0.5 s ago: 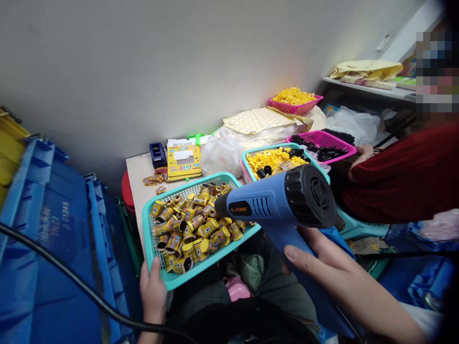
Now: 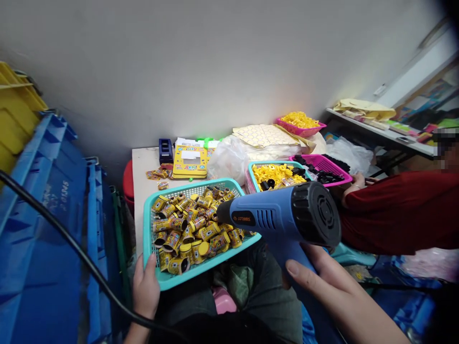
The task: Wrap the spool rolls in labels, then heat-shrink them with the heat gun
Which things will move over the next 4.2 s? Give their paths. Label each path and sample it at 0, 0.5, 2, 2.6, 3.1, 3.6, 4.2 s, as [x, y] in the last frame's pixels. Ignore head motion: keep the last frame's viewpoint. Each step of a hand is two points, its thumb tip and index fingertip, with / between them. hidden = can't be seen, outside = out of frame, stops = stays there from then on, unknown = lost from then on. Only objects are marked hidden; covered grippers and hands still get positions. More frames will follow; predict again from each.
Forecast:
blue heat gun: [278, 216] [274, 221] [268, 217] [260, 202] [262, 169] [257, 163] [279, 175]
right hand: [290, 256]/[279, 233] [284, 264]/[274, 243] [273, 253]/[270, 231] [266, 232]/[257, 228] [263, 195]/[259, 183] [260, 182]/[257, 170] [282, 193]/[276, 182]

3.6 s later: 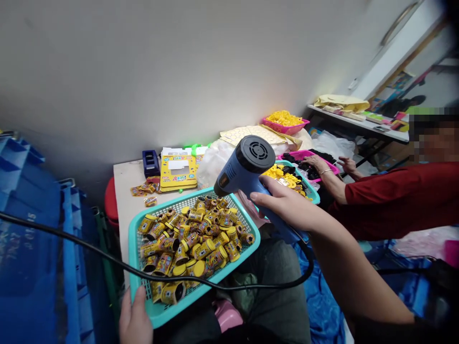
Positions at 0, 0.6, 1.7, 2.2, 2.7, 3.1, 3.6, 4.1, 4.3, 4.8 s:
blue heat gun: [246, 172] [270, 182] [247, 276] [236, 275] [226, 269] [218, 264] [206, 245] [200, 232] [191, 228] [202, 221]
teal basket of labeled yellow spools: [191, 248] [189, 245] [194, 238] [194, 238] [193, 240] [193, 240] [194, 244] [191, 246] stops
left hand: [140, 285]/[139, 278] [141, 284]/[140, 280] [124, 298]/[130, 276] [123, 298]/[130, 276] [122, 298]/[130, 275] [122, 298]/[125, 277] [122, 298]/[126, 277] [122, 299]/[128, 275] stops
right hand: [251, 194]/[247, 179] [275, 203]/[268, 189] [278, 331]/[258, 295] [265, 336]/[248, 312] unknown

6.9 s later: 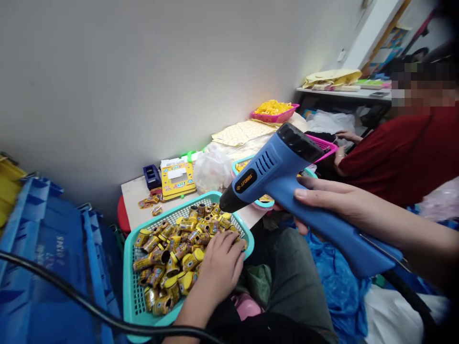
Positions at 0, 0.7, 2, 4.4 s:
blue heat gun: [274, 172] [283, 186] [298, 202] [288, 212]
left hand: [236, 255]/[242, 243] [224, 252]/[224, 234] [130, 279]/[118, 278] [127, 285]/[130, 282]
right hand: [289, 191]/[276, 198] [291, 207]/[281, 214] [316, 225]/[298, 230] [308, 242]/[298, 231]

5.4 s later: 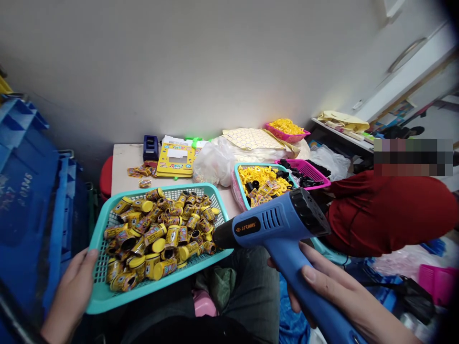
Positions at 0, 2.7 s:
blue heat gun: [276, 225] [224, 164]
right hand: [295, 258]/[280, 247] [231, 181]/[226, 182]

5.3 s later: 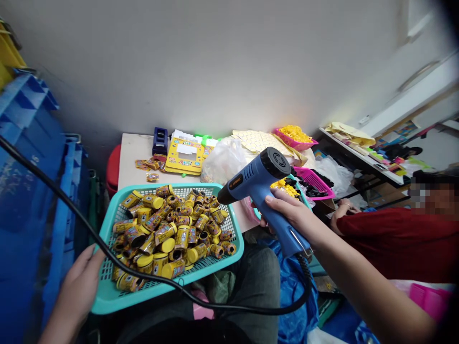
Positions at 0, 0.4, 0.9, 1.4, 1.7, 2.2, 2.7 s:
blue heat gun: [258, 182] [260, 182] [261, 198] [279, 219] [286, 225] [294, 231] [289, 226]
left hand: [104, 247]/[104, 243] [104, 246]/[102, 243] [107, 245]/[107, 245] [108, 246]/[111, 244] [149, 251]/[145, 235] [190, 230]/[195, 220] [204, 199]/[201, 192]
right hand: [264, 198]/[259, 197] [266, 197]/[262, 200] [276, 220]/[263, 216] [302, 253]/[286, 234] [311, 262]/[284, 244] [316, 263]/[286, 256] [309, 256]/[278, 244]

